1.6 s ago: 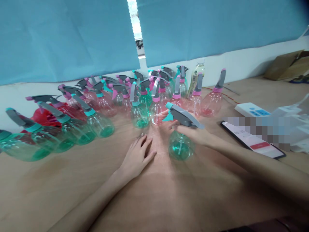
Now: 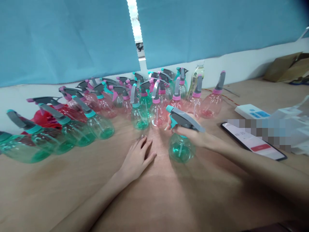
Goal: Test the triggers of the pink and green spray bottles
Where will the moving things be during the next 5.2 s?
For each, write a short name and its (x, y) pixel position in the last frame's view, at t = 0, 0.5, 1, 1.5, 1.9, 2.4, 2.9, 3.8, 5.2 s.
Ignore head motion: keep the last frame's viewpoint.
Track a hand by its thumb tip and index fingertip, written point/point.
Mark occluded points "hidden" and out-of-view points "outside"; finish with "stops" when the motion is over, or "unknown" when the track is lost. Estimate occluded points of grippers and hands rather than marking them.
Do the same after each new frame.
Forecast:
right hand: (174, 131)/(172, 126) (172, 131)/(161, 119) (174, 130)/(162, 119) (174, 130)/(163, 120) (174, 130)/(167, 126) (174, 129)/(164, 123) (174, 130)/(172, 126) (174, 129)/(162, 118) (173, 129)/(164, 121)

